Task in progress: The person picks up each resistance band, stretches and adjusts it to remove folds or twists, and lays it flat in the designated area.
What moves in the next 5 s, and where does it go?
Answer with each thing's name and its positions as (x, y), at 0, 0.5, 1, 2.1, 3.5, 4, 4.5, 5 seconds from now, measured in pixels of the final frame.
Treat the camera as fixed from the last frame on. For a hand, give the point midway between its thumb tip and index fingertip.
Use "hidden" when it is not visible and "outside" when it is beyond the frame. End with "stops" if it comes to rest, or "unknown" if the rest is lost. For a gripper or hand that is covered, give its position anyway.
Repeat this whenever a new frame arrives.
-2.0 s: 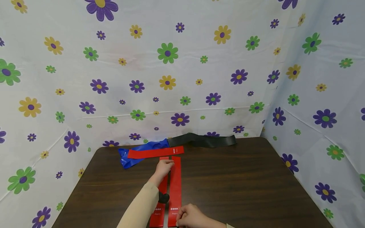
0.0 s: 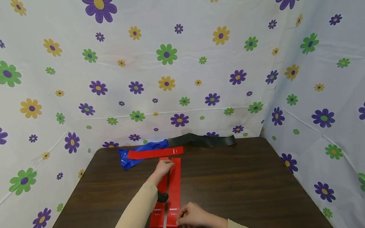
red resistance band: (156, 153) (156, 153) (156, 153) (156, 153) (156, 153) (158, 153) (162, 164) (163, 176)
left hand: (173, 164) (162, 160) (144, 157) (133, 162) (131, 154) (129, 150) (130, 163) (131, 175)
right hand: (177, 225) (185, 193) (187, 168) (178, 160) (177, 150) (182, 149) (193, 163) (192, 176)

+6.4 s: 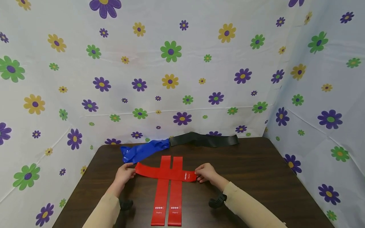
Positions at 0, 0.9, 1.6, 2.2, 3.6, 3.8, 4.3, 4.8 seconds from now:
red resistance band: (165, 174) (171, 178) (174, 180) (175, 182) (177, 183) (178, 183) stops
left hand: (132, 169) (138, 169) (143, 166) (147, 164) (155, 156) (156, 155) (159, 154) (165, 152)
right hand: (195, 174) (201, 184) (205, 192) (205, 200) (201, 216) (199, 217) (197, 220) (197, 222)

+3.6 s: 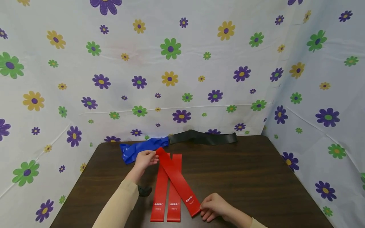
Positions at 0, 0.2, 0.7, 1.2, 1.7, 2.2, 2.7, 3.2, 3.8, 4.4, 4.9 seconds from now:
red resistance band: (177, 180) (178, 180) (179, 180) (180, 180) (183, 180) (185, 179) (187, 180) (189, 181) stops
left hand: (154, 154) (155, 152) (159, 151) (165, 149) (169, 147) (174, 146) (179, 146) (182, 147) (184, 149) (185, 149) (186, 152)
right hand: (200, 212) (198, 213) (196, 216) (196, 218) (195, 219) stops

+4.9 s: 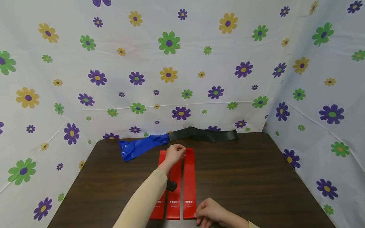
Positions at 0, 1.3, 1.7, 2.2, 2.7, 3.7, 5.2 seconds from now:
left hand: (185, 150) (186, 156) (188, 159) (187, 156) (187, 158) (155, 155) (144, 150)
right hand: (194, 221) (196, 223) (199, 223) (198, 225) (199, 226) (188, 185) (163, 157)

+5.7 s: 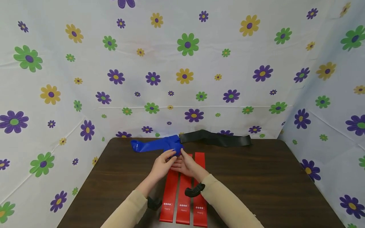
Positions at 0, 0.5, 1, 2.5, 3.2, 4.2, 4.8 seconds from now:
blue resistance band: (175, 148) (181, 147) (196, 146) (208, 183) (210, 182) stops
left hand: (175, 156) (184, 162) (196, 167) (192, 216) (188, 203) (191, 200) (191, 202)
right hand: (176, 154) (181, 140) (202, 130) (219, 182) (229, 197) (230, 179) (227, 182)

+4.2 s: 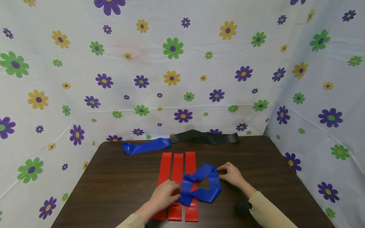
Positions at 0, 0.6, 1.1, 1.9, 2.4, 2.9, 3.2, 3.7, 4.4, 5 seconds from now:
blue resistance band: (200, 176) (200, 177) (200, 177) (199, 177) (198, 178) (196, 172) (192, 170) (192, 183) (188, 186) (189, 186)
left hand: (181, 197) (182, 199) (182, 199) (182, 199) (178, 181) (165, 163) (157, 164) (159, 178) (159, 184) (158, 184)
right hand: (219, 175) (216, 178) (216, 177) (214, 177) (220, 170) (227, 170) (231, 174) (227, 180) (218, 179) (216, 184)

